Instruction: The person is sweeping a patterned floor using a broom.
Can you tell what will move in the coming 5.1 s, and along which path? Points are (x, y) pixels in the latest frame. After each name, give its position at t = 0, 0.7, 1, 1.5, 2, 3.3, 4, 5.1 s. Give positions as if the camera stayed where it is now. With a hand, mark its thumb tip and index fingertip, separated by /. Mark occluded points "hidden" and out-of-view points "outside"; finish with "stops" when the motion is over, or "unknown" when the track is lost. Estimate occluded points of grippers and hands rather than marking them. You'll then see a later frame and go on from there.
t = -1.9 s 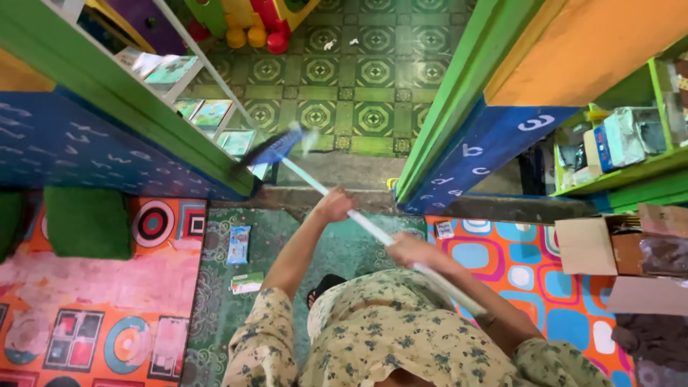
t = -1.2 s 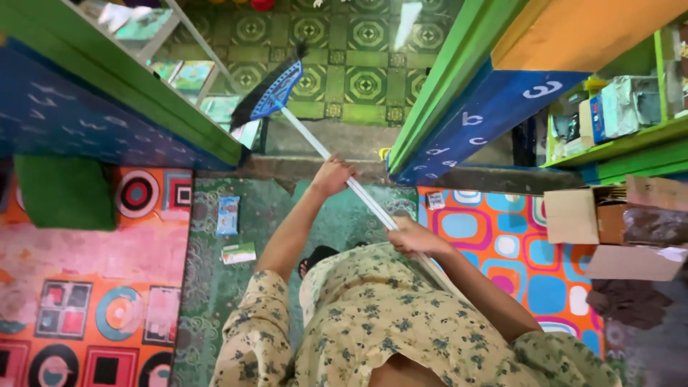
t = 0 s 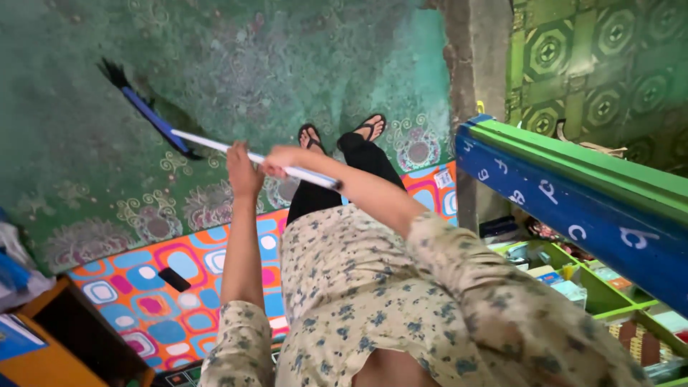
blue broom with white handle: (215, 145) (483, 126) (353, 143) (338, 120) (529, 100) (495, 114) (278, 300) outside
left hand: (260, 160)/(248, 142) (376, 158)/(381, 122) (348, 177)/(350, 136) (371, 163)/(361, 133) (453, 151)/(463, 114) (444, 150)/(458, 113) (289, 261)/(281, 267) outside
right hand: (265, 171)/(271, 176) (471, 161)/(473, 170) (396, 218)/(388, 210) (393, 156)/(402, 166) (522, 169)/(523, 176) (491, 146)/(499, 150) (311, 310)/(313, 319) outside

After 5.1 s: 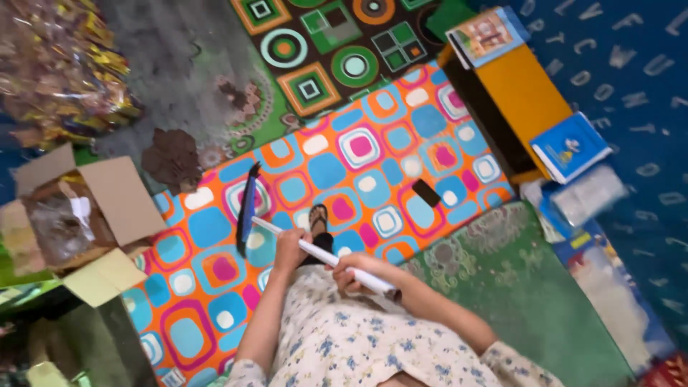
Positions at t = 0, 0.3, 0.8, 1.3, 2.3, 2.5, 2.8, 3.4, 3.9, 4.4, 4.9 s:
blue broom with white handle: (304, 246) (289, 159) (305, 27) outside outside outside outside outside outside outside outside
left hand: (310, 232)/(303, 240) (298, 156)/(292, 162) (314, 49)/(311, 46) outside outside outside outside outside outside outside outside
right hand: (338, 268)/(328, 268) (312, 165)/(303, 170) (340, 20)/(330, 24) outside outside outside outside outside outside outside outside

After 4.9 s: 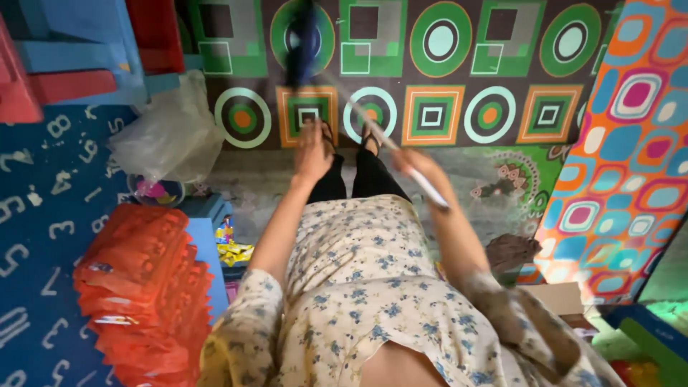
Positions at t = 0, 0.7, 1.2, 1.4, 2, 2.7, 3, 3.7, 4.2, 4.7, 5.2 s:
blue broom with white handle: (360, 116) (342, 112) outside outside (436, 50) outside (514, 20) outside (628, 27) outside (655, 2)
left hand: (332, 153)/(316, 114) (346, 140)/(348, 98) (325, 79)/(305, 48) (344, 60)/(330, 12) (386, 55)/(403, 6) outside outside (460, 9)/outside (586, 7)/outside outside outside
right hand: (393, 150)/(400, 163) (389, 166)/(381, 167) (303, 8)/(306, 18) outside/(373, 5) (455, 114)/(451, 113) (401, 27)/(391, 28) (485, 51)/(479, 52) (458, 20)/(454, 30) (607, 71)/(601, 74) outside (640, 46)/(624, 49)

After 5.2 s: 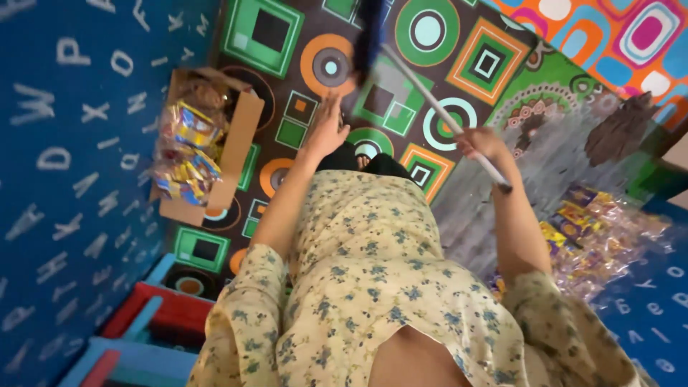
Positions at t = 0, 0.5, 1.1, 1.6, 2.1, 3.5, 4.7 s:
blue broom with white handle: (428, 97) (376, 114) (553, 50) outside outside (343, 58) (288, 161)
left hand: (348, 125)/(336, 90) (370, 133)/(377, 94) (441, 76)/(445, 31) (476, 50)/(484, 4) (496, 26)/outside outside/(409, 14) (353, 94)/(361, 129)
right hand: (455, 132)/(450, 138) (421, 161)/(412, 162) (565, 86)/(564, 95) outside (604, 44)/(605, 47) (306, 25)/(302, 24) (281, 147)/(270, 139)

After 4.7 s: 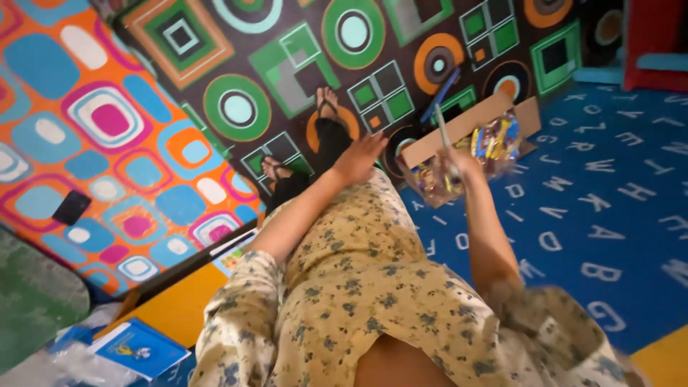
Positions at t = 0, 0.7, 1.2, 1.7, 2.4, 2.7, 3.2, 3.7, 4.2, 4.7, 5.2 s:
blue broom with white handle: (444, 134) (231, 32) outside outside outside outside outside outside outside outside outside
left hand: (371, 165)/(384, 135) (308, 97)/(278, 67) (319, 27)/outside (260, 38)/(221, 1) outside outside outside outside outside outside outside
right hand: (439, 149)/(441, 161) (262, 75)/(266, 81) (426, 56)/(431, 62) (287, 42)/(297, 49) outside outside outside outside outside outside outside

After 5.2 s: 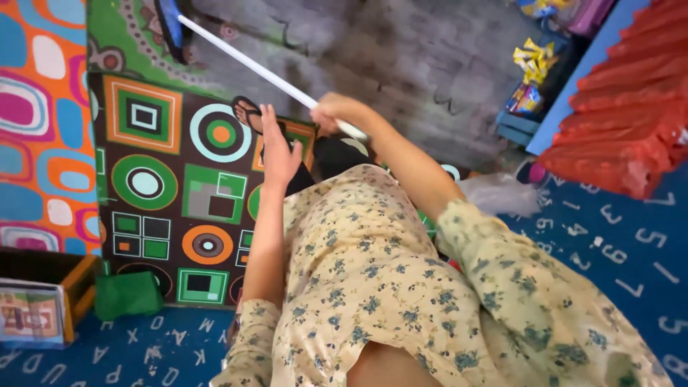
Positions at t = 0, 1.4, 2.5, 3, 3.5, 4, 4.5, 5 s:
blue broom with white handle: (253, 67) (143, 71) outside outside outside outside outside outside
left hand: (298, 141)/(267, 106) (176, 153)/(140, 118) (39, 68)/outside outside outside outside outside outside
right hand: (315, 115)/(324, 123) (232, 138)/(248, 151) (117, 77)/(125, 81) outside outside outside outside outside

